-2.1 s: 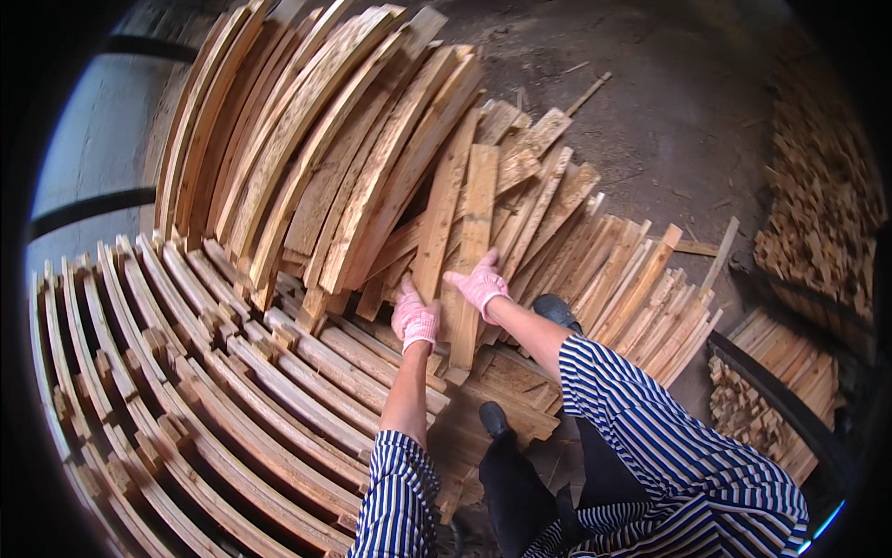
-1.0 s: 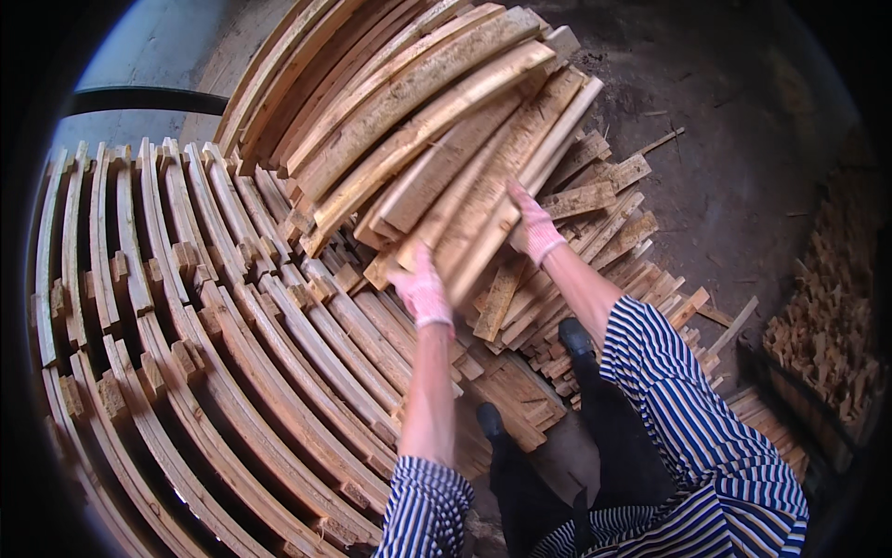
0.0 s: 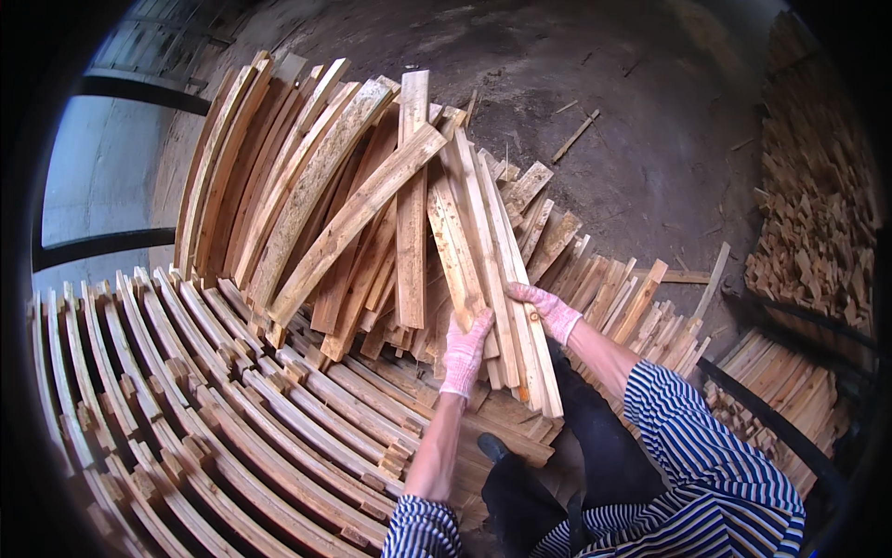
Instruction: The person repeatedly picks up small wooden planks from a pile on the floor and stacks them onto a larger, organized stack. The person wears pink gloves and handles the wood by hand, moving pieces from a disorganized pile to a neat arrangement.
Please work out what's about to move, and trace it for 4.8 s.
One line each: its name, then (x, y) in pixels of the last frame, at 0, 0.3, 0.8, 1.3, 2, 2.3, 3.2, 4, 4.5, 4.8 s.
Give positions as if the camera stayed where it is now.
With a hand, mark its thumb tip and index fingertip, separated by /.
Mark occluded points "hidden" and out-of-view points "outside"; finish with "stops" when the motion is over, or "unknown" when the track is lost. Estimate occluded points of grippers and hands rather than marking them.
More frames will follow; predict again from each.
bundle of wooden planks: (495, 272) (513, 362) (514, 399) (174, 408) outside outside outside outside outside hidden
left hand: (494, 312)/(469, 302) (503, 420)/(488, 403) (507, 416)/(510, 413) outside/(278, 483) unknown
right hand: (514, 288)/(501, 287) (534, 398)/(515, 400) (528, 368)/(509, 377) outside/(172, 504) unknown

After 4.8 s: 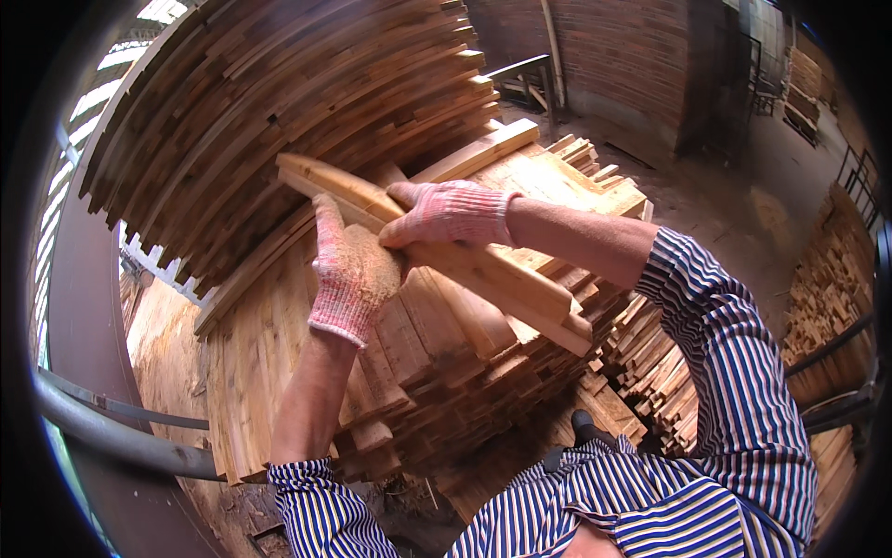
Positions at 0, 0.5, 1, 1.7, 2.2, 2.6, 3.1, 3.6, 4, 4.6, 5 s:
bundle of wooden planks: (425, 244) (492, 228) (463, 254) (463, 254) (463, 254) (463, 254) hidden hidden hidden hidden hidden
bundle of wooden planks: (624, 247) (624, 247) (624, 247) (624, 247) (624, 247) (624, 247) (624, 247) (626, 254) (621, 262) (639, 281) (656, 288)
left hand: (322, 200)/(390, 202) (417, 242)/(384, 224) (411, 249)/(398, 213) (451, 218)/(453, 219) (437, 193)/(426, 205) (580, 134)/(570, 131) (601, 244)/(595, 225) (629, 263)/(624, 261) (616, 264)/(603, 261) (621, 268)/(603, 260) (592, 277)/(581, 265)
right hand: (379, 244)/(397, 220) (464, 208)/(464, 196) (483, 238)/(486, 191) (581, 359)/(585, 289) (636, 297)/(644, 272) (634, 285)/(647, 269) (648, 296)/(655, 296) (629, 255)/(624, 269) (621, 253)/(637, 260) (643, 264)/(636, 272) (660, 268)/(649, 276)

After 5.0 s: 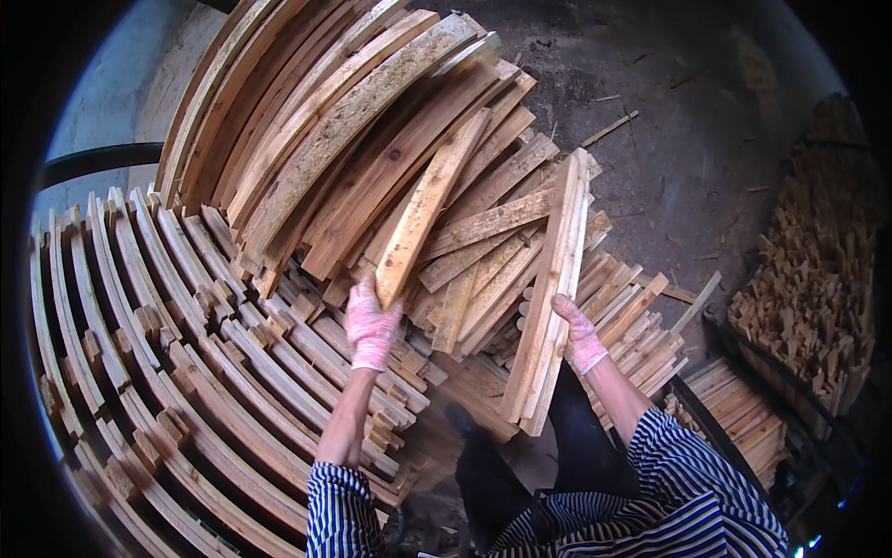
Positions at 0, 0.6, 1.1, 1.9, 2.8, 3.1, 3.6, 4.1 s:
bundle of wooden planks: (552, 290) (529, 271) (503, 254) (560, 346) (195, 487) hidden hidden hidden
left hand: (395, 301)/(369, 272) (385, 285)/(361, 243) (483, 342)/(458, 298) (581, 393)/(577, 375) (359, 540)/(352, 501) unknown
right hand: (558, 296)/(531, 290) (529, 286)/(511, 278) (505, 270)/(492, 268) (570, 360)/(557, 346) unknown

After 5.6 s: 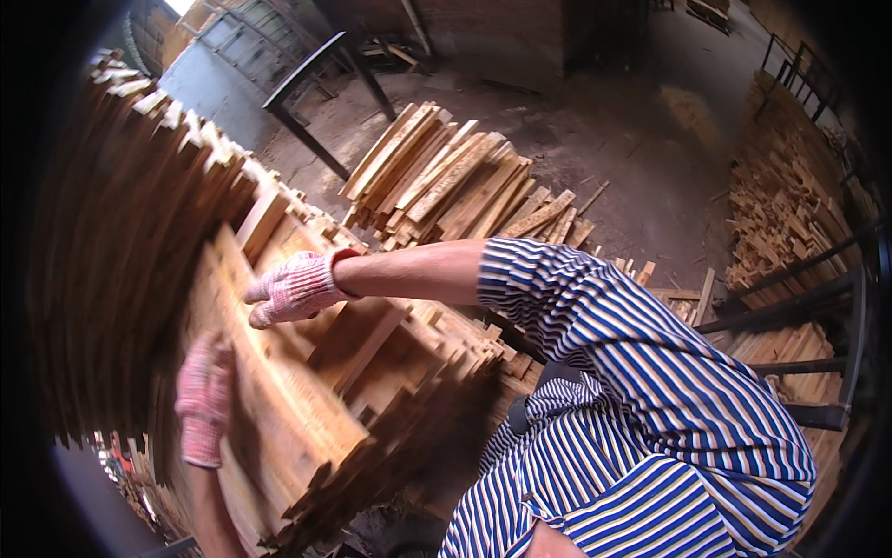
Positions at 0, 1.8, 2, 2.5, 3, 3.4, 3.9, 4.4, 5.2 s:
bundle of wooden planks: hidden (509, 213) (522, 214) (548, 230) (555, 231) (507, 166) (345, 191) (240, 494) (269, 461)
left hand: (230, 351)/(224, 326) (482, 228)/(463, 210) (494, 220)/(478, 209) (548, 238)/(544, 240) (553, 236)/(539, 245) (519, 183)/(517, 181) (422, 196)/(385, 183) (168, 513)/(177, 441) (171, 439)/(213, 397)
right hand: (261, 325)/(265, 303) (501, 222)/(502, 222) (514, 227)/(507, 226) (556, 241)/(545, 250) (561, 244)/(555, 247) (550, 203)/(544, 181) (477, 152)/(437, 116) (273, 281)/(260, 242) (291, 279)/(288, 267)

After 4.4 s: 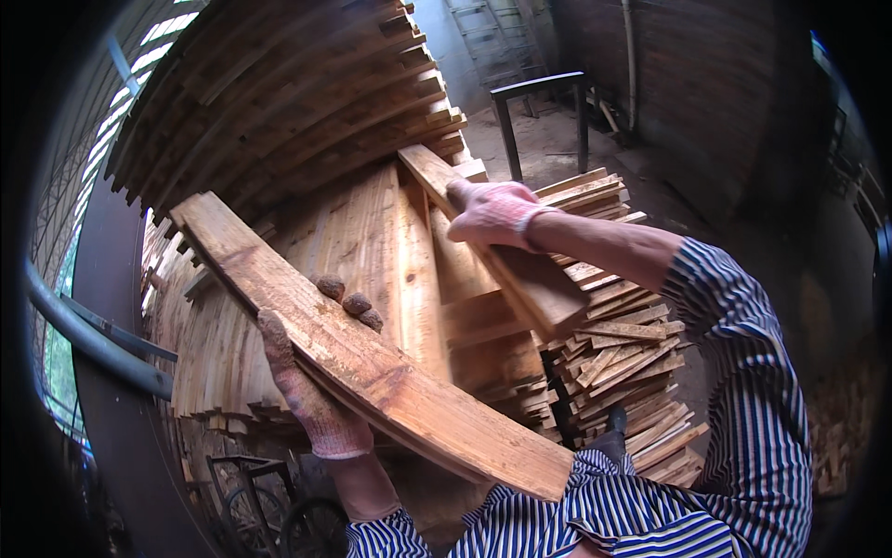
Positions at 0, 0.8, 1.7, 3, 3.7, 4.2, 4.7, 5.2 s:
bundle of wooden planks: (348, 356) (367, 353) (395, 282) hidden hidden hidden hidden hidden
wooden plank: hidden hidden hidden hidden (630, 294) (639, 293) (634, 306) (597, 204)
wooden plank: hidden hidden hidden (641, 265) (627, 285) (637, 288) (628, 296) (537, 283)
left hand: (264, 319)/(318, 278) (299, 274)/(361, 275) (355, 229)/(398, 236) (634, 331)/(621, 317) (587, 319)/(585, 307) (610, 336)/(602, 319) (620, 327)/(626, 326) (621, 286)/(587, 272)
right hand: (469, 234)/(468, 199) (471, 242)/(470, 231) (407, 232)/(424, 200) (644, 295)/(641, 296) (620, 334)/(619, 338) (629, 305)/(621, 315) (645, 323)/(640, 314) (624, 235)/(622, 191)

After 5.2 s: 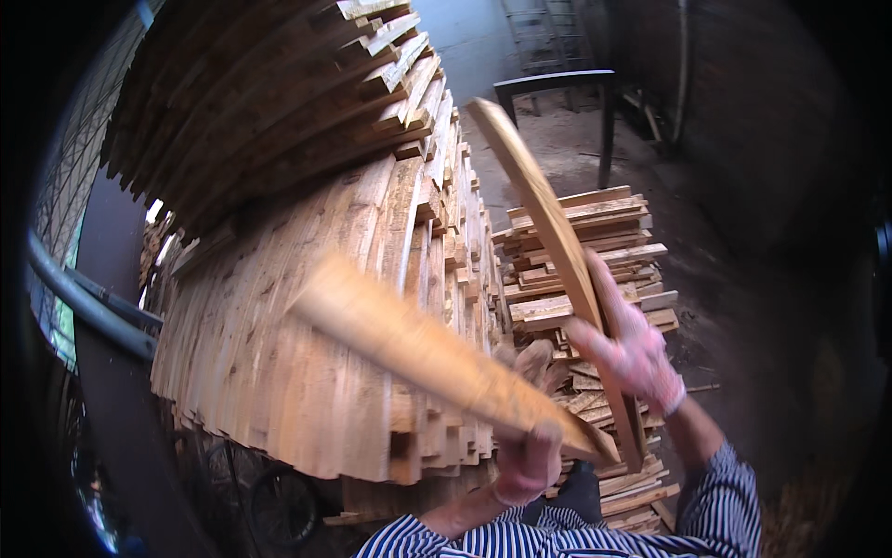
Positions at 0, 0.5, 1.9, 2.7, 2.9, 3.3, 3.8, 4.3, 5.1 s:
wooden plank: (571, 265) (441, 285) (306, 346) hidden hidden hidden hidden hidden hidden
wooden plank: (446, 365) (294, 454) (280, 439) (667, 449) (669, 458) (669, 454) (652, 363) (653, 364) (662, 366)
bundle of wooden planks: (595, 302) (595, 302) (595, 302) (595, 302) (595, 302) (609, 303) (628, 361) stops
left hand: (556, 398)/(531, 355) (357, 423)/(365, 386) (303, 457)/(286, 433) (595, 434)/(585, 421) (585, 389)/(569, 356) (567, 330)/(568, 290) (638, 399)/(619, 378) (630, 392)/(621, 392) (632, 394)/(626, 394)
right hand: (589, 326)/(616, 250) (409, 246)/(439, 239) (284, 455)/(255, 439) (694, 429)/(679, 432) (686, 448)/(669, 454) (661, 466)/(660, 469) (637, 363)/(648, 368) (637, 368)/(645, 365) (645, 381)/(643, 376)

